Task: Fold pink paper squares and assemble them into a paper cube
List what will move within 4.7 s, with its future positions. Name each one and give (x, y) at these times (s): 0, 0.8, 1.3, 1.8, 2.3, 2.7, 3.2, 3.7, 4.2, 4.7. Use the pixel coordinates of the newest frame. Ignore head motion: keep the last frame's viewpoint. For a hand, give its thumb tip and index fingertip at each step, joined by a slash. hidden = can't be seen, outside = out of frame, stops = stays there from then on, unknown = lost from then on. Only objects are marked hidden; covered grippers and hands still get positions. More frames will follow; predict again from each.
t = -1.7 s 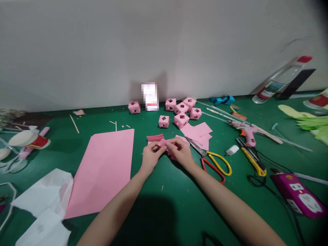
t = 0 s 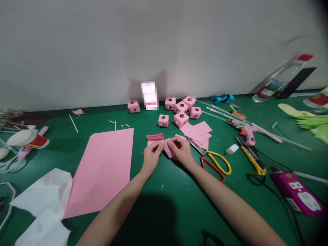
pink paper square: (167, 148) (167, 148) (167, 148) (167, 148) (168, 147) (168, 147) (170, 146) (175, 140) (173, 141) (173, 142)
left hand: (165, 144)/(166, 149) (164, 143)/(163, 152) (164, 144)/(163, 150) (165, 144)/(163, 149) (166, 145)/(164, 152) (167, 146)/(166, 154) (171, 149)/(170, 156) (170, 149)/(170, 153) (162, 144)/(165, 152) (160, 142)/(161, 140)
right hand: (168, 141)/(168, 144) (168, 141)/(171, 148) (168, 140)/(171, 148) (168, 140)/(171, 148) (169, 140)/(171, 147) (170, 139)/(172, 147) (172, 138)/(172, 144) (181, 135)/(179, 138) (179, 136)/(178, 137) (172, 141)/(168, 134)

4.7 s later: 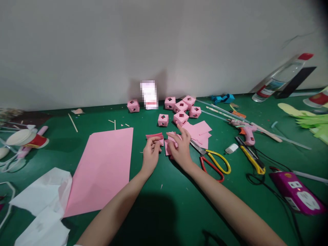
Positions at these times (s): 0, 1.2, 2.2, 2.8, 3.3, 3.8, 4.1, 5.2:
pink paper square: (158, 142) (160, 140) (158, 143) (159, 142) (160, 143) (161, 142) (162, 141) (171, 142)
left hand: (160, 142)/(161, 140) (163, 147)/(164, 148) (159, 139)/(160, 136) (152, 137)/(157, 137) (163, 143)/(163, 139) (165, 144)/(162, 141) (164, 143)/(160, 139) (159, 141)/(162, 141)
right hand: (172, 140)/(167, 133) (169, 138)/(168, 138) (172, 144)/(167, 137) (164, 148)/(161, 146) (165, 143)/(166, 138) (171, 139)/(168, 136) (168, 141)/(168, 133) (182, 141)/(175, 133)

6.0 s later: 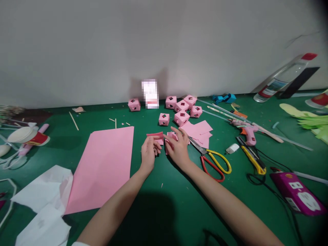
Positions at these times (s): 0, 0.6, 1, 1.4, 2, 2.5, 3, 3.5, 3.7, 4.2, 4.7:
left hand: (153, 136)/(159, 139) (157, 140)/(159, 136) (154, 140)/(157, 139) (156, 140)/(158, 137) (157, 138)/(157, 141) (158, 140)/(158, 144) (155, 138)/(155, 139) (154, 138)/(154, 141) (153, 138)/(156, 136) (163, 144)/(159, 133) (163, 147)/(161, 135)
right hand: (168, 141)/(164, 136) (166, 142)/(164, 140) (169, 142)/(165, 138) (164, 145)/(166, 133) (172, 143)/(168, 131) (164, 152)/(156, 140) (165, 149)/(163, 143) (167, 145)/(164, 143) (168, 144)/(166, 141) (166, 147)/(162, 146) (164, 150)/(161, 151)

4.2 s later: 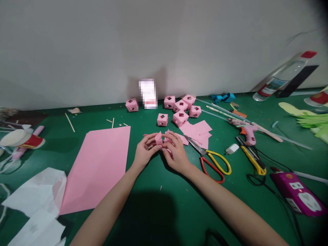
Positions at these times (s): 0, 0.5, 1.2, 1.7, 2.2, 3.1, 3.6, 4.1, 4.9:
pink paper square: (159, 139) (158, 143) (158, 145) (161, 150) (162, 153) stops
left hand: (162, 145)/(158, 134) (162, 148)/(160, 136) (162, 148)/(160, 136) (165, 152)/(163, 136) (163, 148)/(161, 137) (161, 145)/(158, 144) (161, 146)/(158, 144) (162, 147)/(159, 145) (162, 145)/(158, 148)

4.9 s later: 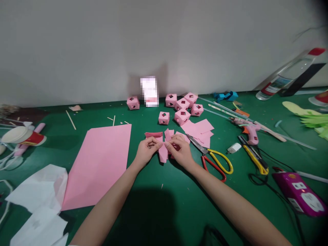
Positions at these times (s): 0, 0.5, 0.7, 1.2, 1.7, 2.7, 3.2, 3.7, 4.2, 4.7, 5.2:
pink paper square: (163, 152) (164, 151) (164, 151) (165, 149) (165, 148) (160, 142) stops

